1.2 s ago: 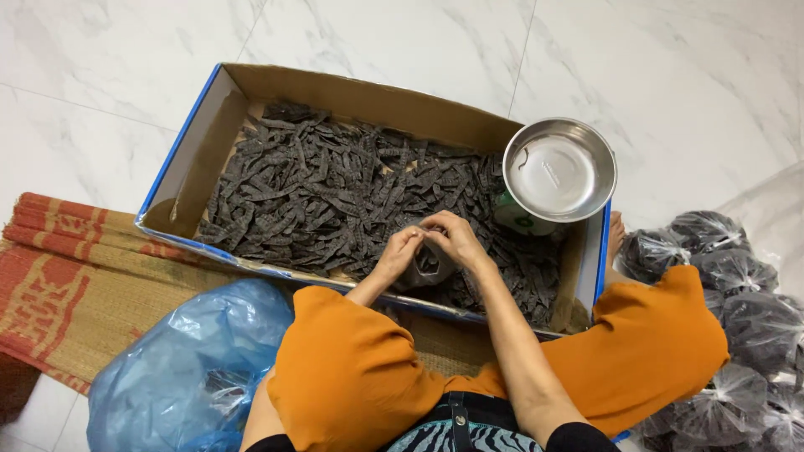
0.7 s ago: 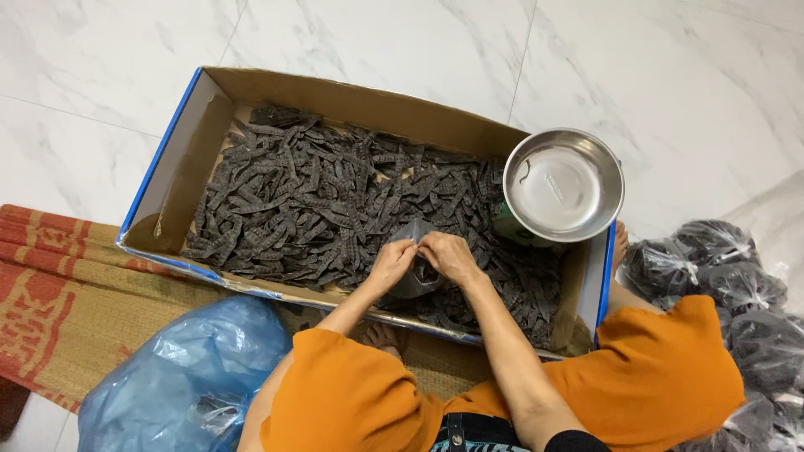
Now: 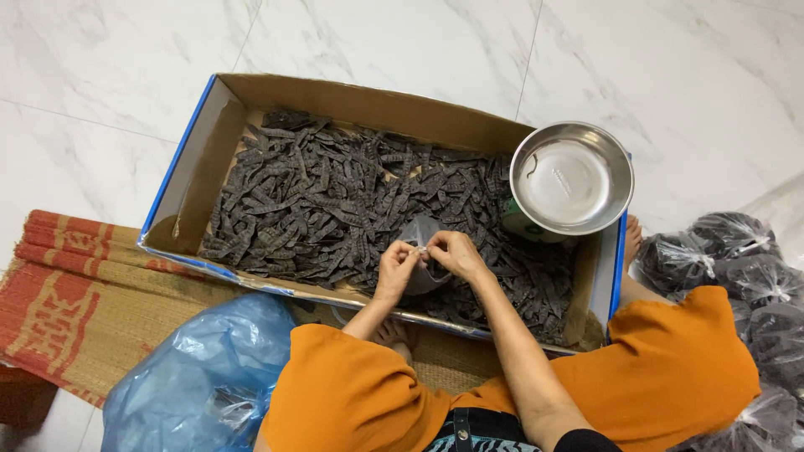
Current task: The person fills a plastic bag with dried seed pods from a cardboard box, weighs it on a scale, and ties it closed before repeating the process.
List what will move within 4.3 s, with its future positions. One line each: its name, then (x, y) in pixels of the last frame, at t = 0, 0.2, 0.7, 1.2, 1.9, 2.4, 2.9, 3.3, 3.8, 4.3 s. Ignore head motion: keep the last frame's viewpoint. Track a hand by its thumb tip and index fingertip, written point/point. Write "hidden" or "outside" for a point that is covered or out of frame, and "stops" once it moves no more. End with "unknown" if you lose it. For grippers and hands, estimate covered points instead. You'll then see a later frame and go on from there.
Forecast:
small clear plastic bag of seed pods: (421, 259) (423, 261) (426, 263) (420, 262) (430, 286) (417, 279) stops
left hand: (418, 251)/(418, 253) (422, 255)/(422, 257) (425, 259)/(425, 260) (409, 243)/(407, 243) (421, 271)/(423, 269) (414, 265)/(420, 258) (413, 261)/(415, 257) (409, 271)/(409, 267) (417, 257)/(415, 252) (414, 267)/(413, 261)
right hand: (429, 249)/(432, 248) (427, 250)/(427, 247) (425, 246)/(424, 251) (424, 249)/(430, 246) (427, 262)/(417, 256) (422, 263)/(414, 255) (424, 252)/(422, 247) (436, 250)/(431, 247) (428, 266)/(428, 261) (415, 261)/(420, 261)

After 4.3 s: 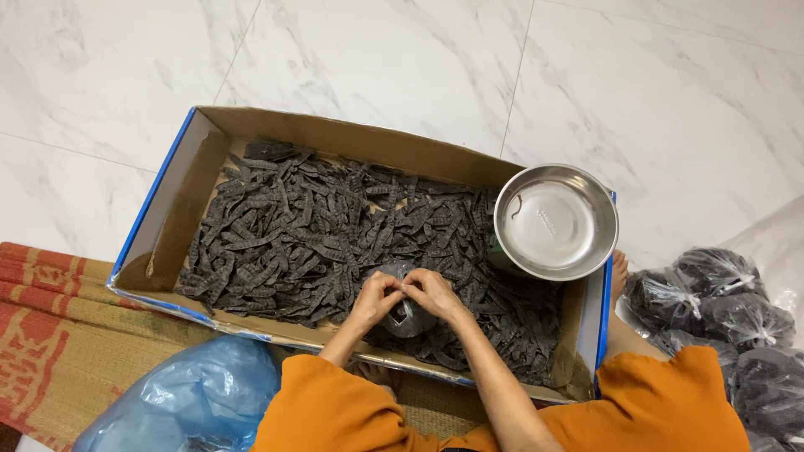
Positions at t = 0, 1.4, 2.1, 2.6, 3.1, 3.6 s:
small clear plastic bag of seed pods: (404, 305) (407, 298) (400, 287) (406, 270) stops
left hand: (401, 293)/(400, 286) (403, 288)/(399, 282) (400, 281)/(396, 275) (410, 284)/(405, 276) (408, 285)/(406, 279) (409, 278)/(405, 275)
right hand: (402, 288)/(408, 287) (410, 280)/(408, 277) (406, 283)/(405, 277) (416, 276)/(417, 277) stops

